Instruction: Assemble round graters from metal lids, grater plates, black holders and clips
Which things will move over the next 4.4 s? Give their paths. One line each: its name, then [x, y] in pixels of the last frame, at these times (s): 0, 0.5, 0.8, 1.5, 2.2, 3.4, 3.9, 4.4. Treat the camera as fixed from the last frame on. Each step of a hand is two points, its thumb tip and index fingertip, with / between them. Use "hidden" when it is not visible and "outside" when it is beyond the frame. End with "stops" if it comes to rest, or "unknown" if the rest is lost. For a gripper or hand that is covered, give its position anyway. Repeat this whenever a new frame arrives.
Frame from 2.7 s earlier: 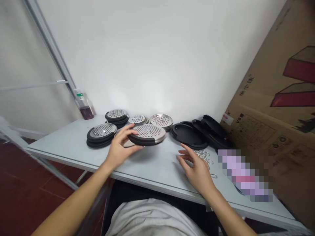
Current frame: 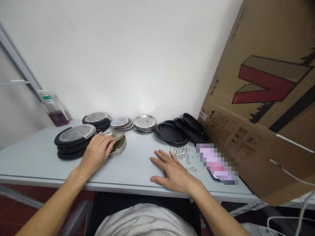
silver metal lid: [113, 138] [144, 155] [145, 161] [146, 164] stops
perforated round grater plate: [120, 122] [120, 122] [120, 122] [120, 122] [120, 122] [122, 120] [145, 152] [148, 161]
left hand: [114, 143]/[115, 142] [146, 167]/[151, 169] [152, 177]/[154, 176] [145, 184]/[142, 148] [142, 160]/[140, 139] [127, 123]/[121, 119] [146, 161]/[144, 148] [151, 174]/[151, 159]
right hand: [152, 181]/[150, 158] [157, 177]/[161, 147] [157, 177]/[160, 150] [157, 180]/[158, 154] [156, 179]/[158, 154] [156, 179]/[158, 153] [157, 178]/[162, 145] [156, 179]/[157, 151]

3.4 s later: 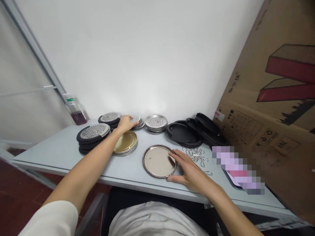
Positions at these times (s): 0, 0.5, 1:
perforated round grater plate: [134, 120] [157, 152] [160, 161]
left hand: [138, 122]/[133, 119] [158, 161]/[156, 148] [163, 174]/[163, 159]
right hand: [168, 180]/[169, 153] [169, 178]/[174, 145] [169, 179]/[169, 152]

